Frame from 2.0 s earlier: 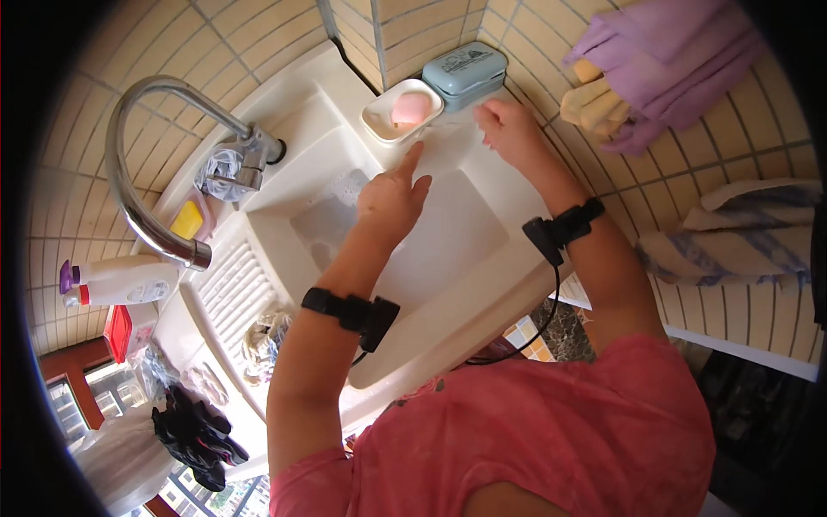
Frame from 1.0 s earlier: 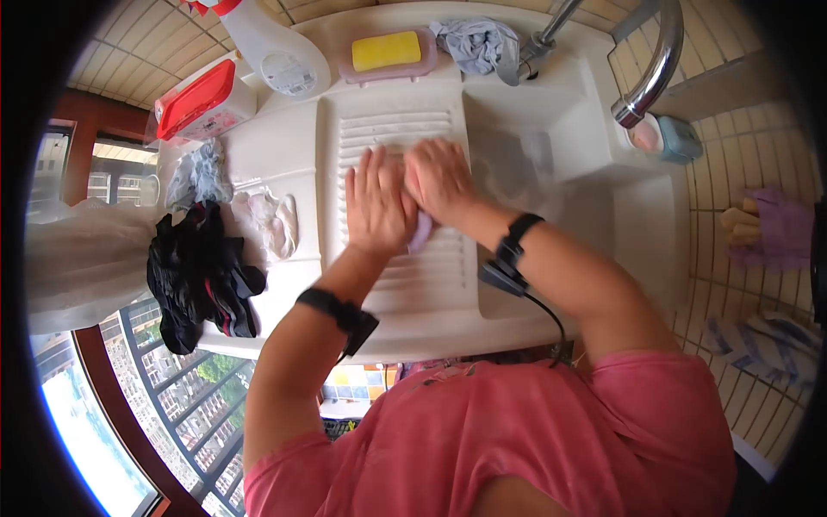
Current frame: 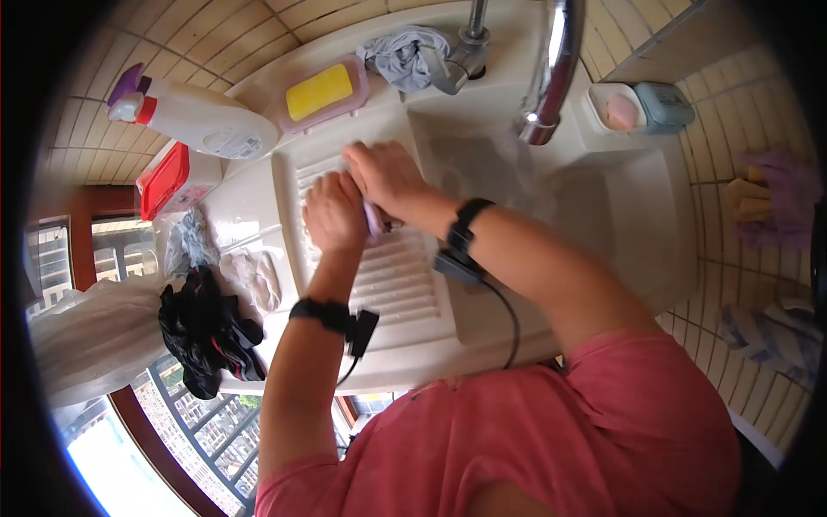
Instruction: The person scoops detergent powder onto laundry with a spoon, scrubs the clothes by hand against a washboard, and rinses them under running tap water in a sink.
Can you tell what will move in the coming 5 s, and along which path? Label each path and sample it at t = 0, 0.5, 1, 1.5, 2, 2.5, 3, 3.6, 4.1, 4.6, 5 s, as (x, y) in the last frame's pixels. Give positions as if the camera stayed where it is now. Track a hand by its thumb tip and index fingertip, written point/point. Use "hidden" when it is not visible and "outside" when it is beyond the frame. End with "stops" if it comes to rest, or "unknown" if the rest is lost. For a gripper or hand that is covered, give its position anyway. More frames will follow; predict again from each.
bundle of wet white, lilac and cream socks: (370, 207) (367, 186) (369, 186) (358, 200) (341, 192) (348, 191) (343, 196) (366, 241) (364, 234) (344, 212) (404, 234)
left hand: (347, 175)/(341, 185) (343, 157)/(337, 174) (341, 158)/(335, 173) (338, 168)/(334, 171) (319, 156)/(312, 155) (322, 168)/(317, 161) (321, 163)/(312, 159) (345, 216)/(344, 213) (339, 203)/(344, 208) (320, 193)/(295, 187) (359, 202)/(400, 203)
right hand: (348, 170)/(353, 160) (495, 150)/(484, 158) (481, 145)/(486, 137) (332, 178)/(342, 176) (329, 151)/(332, 146) (335, 153)/(332, 145) (337, 161)/(329, 152) (354, 210)/(341, 200) (348, 198)/(344, 188) (334, 185)/(332, 169) (385, 261)/(389, 210)

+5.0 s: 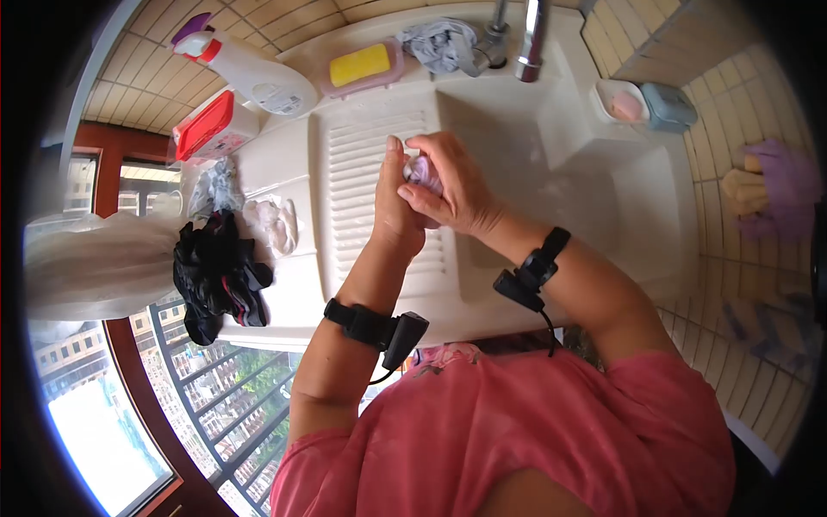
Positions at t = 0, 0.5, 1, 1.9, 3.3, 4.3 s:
bundle of wet white, lilac and cream socks: (421, 177) (537, 171) (555, 186) (369, 236) (357, 257) (349, 260)
left hand: (386, 145)/(421, 156) (520, 126)/(533, 139) (567, 163)/(549, 158) (340, 274)/(336, 251) (346, 233)/(349, 226) (378, 229)/(365, 224)
right hand: (402, 188)/(412, 146) (547, 134)/(547, 142) (557, 151)/(550, 162) (383, 200)/(385, 179) (308, 181)/(314, 178) (493, 145)/(463, 149)

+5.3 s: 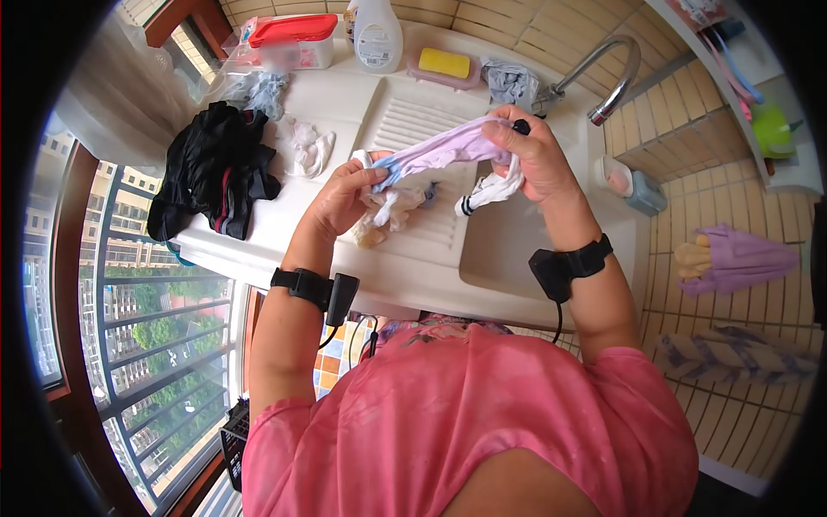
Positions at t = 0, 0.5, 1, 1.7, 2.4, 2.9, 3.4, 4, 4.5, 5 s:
bundle of wet white, lilac and cream socks: (426, 174) (454, 186) (407, 201) (413, 180) (426, 197) (458, 196) (411, 200) (503, 174) (491, 207) (429, 204)
left hand: (382, 161)/(390, 164) (363, 137)/(396, 146) (386, 208)/(382, 180) (399, 169)/(368, 184) (402, 187)/(420, 165) (351, 190)/(338, 194) (377, 178)/(378, 177) (408, 175)/(407, 168) (377, 203)/(375, 189) (373, 175)/(389, 178)
right hand: (489, 124)/(486, 124) (519, 130)/(519, 128) (440, 196)/(438, 186) (441, 173)/(441, 166) (448, 150)/(438, 146) (458, 172)/(457, 161) (409, 178)/(404, 168) (508, 130)/(503, 125) (494, 185)/(497, 175) (442, 162)/(436, 168)

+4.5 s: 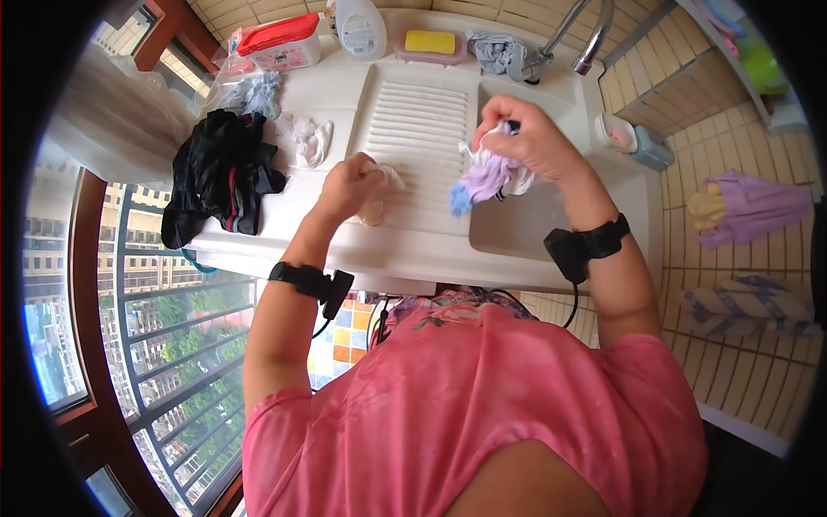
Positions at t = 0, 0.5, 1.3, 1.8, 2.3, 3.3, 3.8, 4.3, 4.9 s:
bundle of wet white, lilac and cream socks: (488, 168) (425, 170) (445, 174) (446, 178) (418, 181) (426, 178) (430, 181) (528, 158) (472, 212)
left hand: (379, 181)/(375, 169) (367, 150)/(384, 152) (359, 143)/(372, 154) (326, 135)/(357, 138) (369, 132)/(383, 135) (395, 144)/(404, 146) (400, 133)/(404, 137) (407, 201)/(398, 197) (429, 194)/(422, 187)
right hand: (484, 142)/(486, 132) (429, 126)/(426, 134) (454, 124)/(449, 140) (448, 122)/(446, 128) (400, 155)/(403, 149) (424, 150)/(420, 135) (422, 160)/(423, 142) (530, 118)/(520, 95) (458, 193)/(450, 177)

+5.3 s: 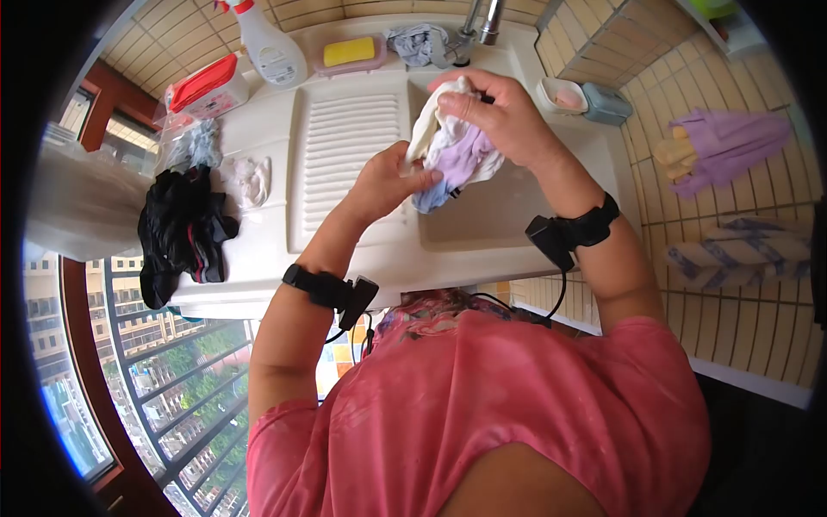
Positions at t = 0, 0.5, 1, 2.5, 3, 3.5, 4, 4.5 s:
bundle of wet white, lilac and cream socks: (452, 149) (474, 175) (479, 143) (357, 128) (355, 123) (357, 117) (353, 121) (354, 114)
left hand: (440, 173)/(425, 159) (473, 193)/(454, 162) (469, 129)/(483, 148) (350, 108)/(342, 101) (350, 107)/(342, 102) (347, 90)/(337, 86) (346, 98)/(340, 95) (346, 94)/(343, 96)
right hand: (442, 102)/(432, 93) (478, 170)/(478, 165) (475, 108)/(471, 109) (356, 101)/(361, 95) (352, 100)/(357, 92) stops

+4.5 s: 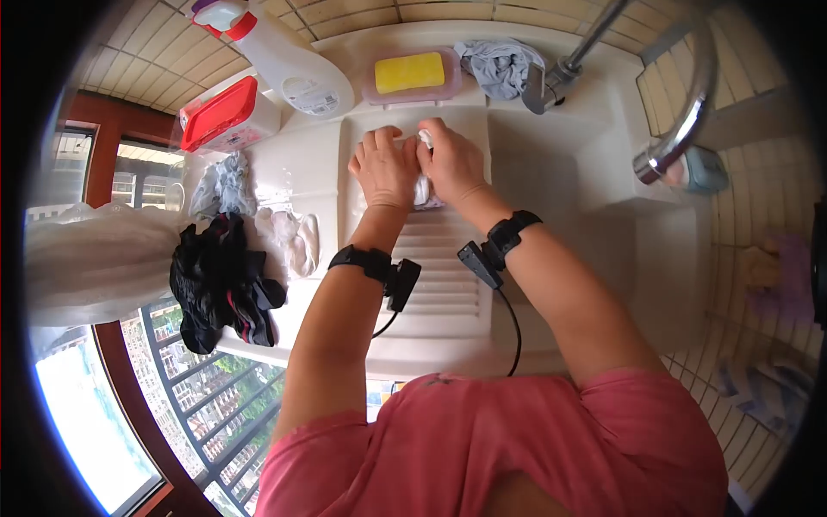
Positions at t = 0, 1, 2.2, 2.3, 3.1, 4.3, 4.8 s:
bundle of wet white, lilac and cream socks: (421, 174) (427, 175) (442, 266) (430, 223) (443, 184) (534, 231) (429, 266)
left hand: (410, 143)/(405, 144) (411, 135)/(403, 137) (439, 249)/(432, 242) (425, 193)/(420, 185) (396, 167)/(388, 159) (521, 182)/(544, 204) (432, 267)/(424, 263)
right hand: (422, 150)/(424, 136) (423, 134)/(423, 122) (443, 247)/(439, 240) (427, 185)/(421, 173) (467, 142)/(470, 135) (559, 174)/(555, 177) (442, 269)/(442, 263)

